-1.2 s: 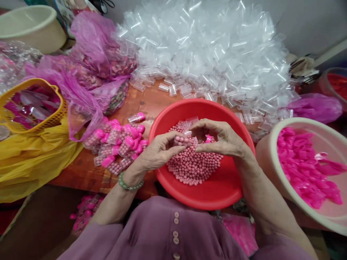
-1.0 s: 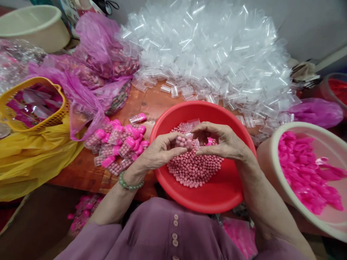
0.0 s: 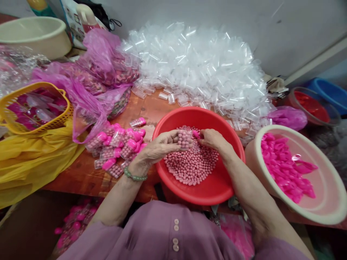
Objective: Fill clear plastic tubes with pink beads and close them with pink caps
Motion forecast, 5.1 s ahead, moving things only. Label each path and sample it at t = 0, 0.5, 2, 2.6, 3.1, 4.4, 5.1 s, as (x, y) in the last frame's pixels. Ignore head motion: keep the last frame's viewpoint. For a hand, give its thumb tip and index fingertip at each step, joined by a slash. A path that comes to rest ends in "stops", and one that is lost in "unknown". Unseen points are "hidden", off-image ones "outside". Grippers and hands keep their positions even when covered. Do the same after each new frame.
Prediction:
pink cap: (196, 134) (201, 119) (194, 133) (191, 119) (184, 125) (189, 128) (197, 131)
left hand: (187, 148)/(192, 136) (189, 148)/(192, 135) (189, 142)/(190, 136) (182, 144)/(192, 137) (188, 142)/(192, 137) (189, 139)/(189, 139) (186, 135)/(187, 137)
right hand: (200, 140)/(200, 138) (200, 128)/(198, 133) (193, 135)/(194, 130) (192, 120)/(197, 118) (184, 128)/(187, 124) (188, 131)/(189, 129) (196, 133)/(198, 131)

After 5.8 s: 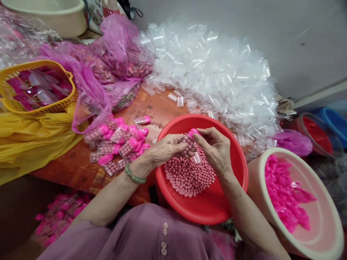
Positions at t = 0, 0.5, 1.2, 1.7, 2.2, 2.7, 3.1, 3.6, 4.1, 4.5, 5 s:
clear tube of pink beads: (189, 145) (189, 142) (186, 143) (188, 142) (188, 141) (190, 145) (188, 145) (189, 151) (109, 122) (109, 126) (109, 126)
pink cap: (193, 134) (190, 132) (192, 134) (193, 132) (190, 131) (192, 134) (190, 133) (189, 139) (112, 112) (110, 118) (110, 118)
left hand: (196, 145)/(196, 146) (193, 139)/(196, 139) (192, 142)/(195, 144) (193, 142)/(192, 145) (193, 137)/(192, 141) (196, 138)/(197, 140) (194, 137)/(194, 140) (192, 142)/(192, 146) (121, 118)/(119, 112) (151, 133)/(151, 119) (182, 155)/(184, 152)
right hand: (193, 135)/(195, 133) (179, 147)/(192, 124) (191, 136)/(194, 132) (194, 134)/(197, 132) (177, 150)/(191, 126) (183, 146)/(193, 127) (182, 146)/(190, 127) (177, 154)/(184, 129) (208, 142)/(206, 137) (193, 149)/(194, 137) (205, 150)/(201, 139)

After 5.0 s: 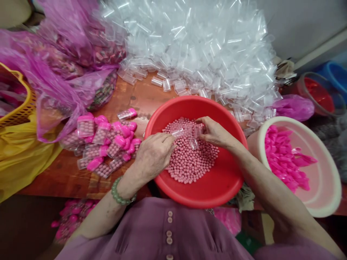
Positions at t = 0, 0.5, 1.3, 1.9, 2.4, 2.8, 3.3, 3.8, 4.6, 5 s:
clear tube of pink beads: hidden hidden hidden hidden hidden (180, 156) (187, 158) (178, 152) (179, 153) (165, 142)
empty clear tube: (194, 144) (194, 144) (194, 144) (194, 144) (194, 144) (193, 144) (191, 145) (190, 145) (190, 130) hidden
left hand: (173, 144)/(175, 141) (177, 145)/(175, 141) (177, 145)/(175, 142) (177, 145)/(174, 142) (172, 143)/(176, 142) (182, 164)/(190, 137) (190, 163)/(193, 153) (189, 162)/(191, 154) (187, 159)/(187, 151) (180, 149)/(173, 143)
right hand: (200, 133)/(195, 123) (204, 137)/(198, 131) (202, 151)/(196, 148) (199, 150)/(199, 153) unknown

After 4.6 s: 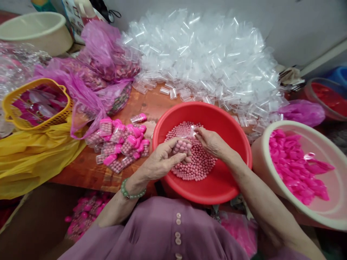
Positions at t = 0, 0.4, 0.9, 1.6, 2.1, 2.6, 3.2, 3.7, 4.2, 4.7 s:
clear tube of pink beads: (182, 147) (170, 138) (172, 141) (171, 141) (175, 140) (176, 140) (211, 148) (204, 148) (185, 126) (180, 128)
empty clear tube: (195, 132) hidden hidden (214, 147) (214, 147) (214, 147) hidden hidden hidden hidden
handful of pink caps: hidden hidden hidden hidden hidden hidden (272, 150) (272, 152) (312, 162) (253, 143)
left hand: (189, 152)/(190, 146) (183, 144)/(178, 139) (188, 146)/(179, 144) (183, 146)/(178, 144) (187, 146)/(183, 140) (187, 145)/(183, 141) (216, 159)/(216, 156) (208, 156)/(209, 154) (197, 133)/(188, 127) (193, 134)/(186, 130)
right hand: (196, 135)/(194, 133) (203, 139)/(201, 135) (195, 133)/(190, 126) (265, 127)/(258, 122) (273, 153)/(267, 141) (270, 160)/(264, 145) (258, 157)/(263, 139) (260, 155)/(261, 142) (290, 154)/(300, 151) (245, 147)/(251, 132)

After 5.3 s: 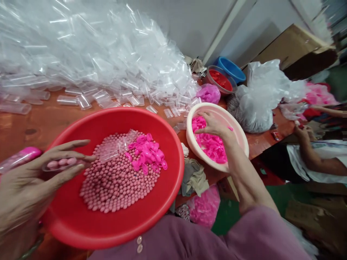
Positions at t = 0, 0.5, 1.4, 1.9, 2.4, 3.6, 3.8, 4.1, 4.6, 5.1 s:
clear tube of pink beads: (62, 165) (64, 162) (61, 163) (54, 160) (61, 157) (64, 168) (60, 169) (77, 166) (78, 167) (87, 167)
handful of pink caps: hidden (203, 130) (168, 130) (130, 151) (110, 157) hidden hidden hidden hidden hidden
pink cap: hidden hidden hidden hidden hidden (98, 144) (95, 143) (83, 146) (87, 156) (95, 161)
left hand: (91, 162)/(89, 157) (93, 162)/(88, 154) (83, 164)/(82, 156) (73, 160)/(77, 150) (73, 161)/(78, 150) (47, 156)/(83, 158) (29, 154)/(85, 156) (79, 175)/(97, 161) (89, 170)/(101, 162) (99, 171)/(109, 166)
right hand: (194, 130)/(194, 115) (190, 132)/(190, 125) (176, 136)/(178, 109) (147, 144)/(144, 127) (131, 157)/(128, 154) (94, 150)/(84, 136) (88, 147)/(86, 132) (79, 151)/(85, 139) (89, 156)/(81, 152) (97, 162)/(90, 160)

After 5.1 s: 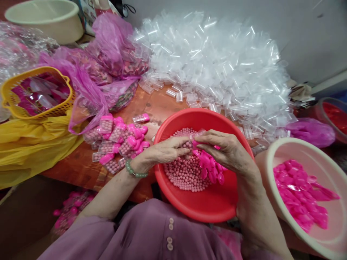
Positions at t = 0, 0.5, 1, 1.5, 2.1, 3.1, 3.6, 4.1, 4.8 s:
clear tube of pink beads: (187, 144) (189, 141) (185, 144) (182, 135) (179, 134) (186, 136) (187, 140) (184, 138) (185, 142)
pink cap: (195, 143) (200, 138) (209, 128) hidden hidden hidden hidden hidden hidden
pink cap: hidden hidden hidden hidden hidden (207, 128) (201, 127) (197, 133) (192, 134)
left hand: (198, 152)/(198, 152) (194, 141)/(195, 143) (186, 140)/(196, 138) (180, 125)/(192, 130) (178, 121)/(192, 127) (192, 141)/(199, 133) (195, 145)/(201, 141) (193, 143)/(195, 142) (196, 147)/(195, 148)
right hand: (198, 145)/(191, 141) (204, 141)/(198, 137) (209, 127)/(210, 120) (188, 144)/(184, 142) (182, 159)/(179, 160) (207, 126)/(206, 119) (201, 128)/(210, 114) (198, 136)/(192, 118) (192, 140)/(193, 129)

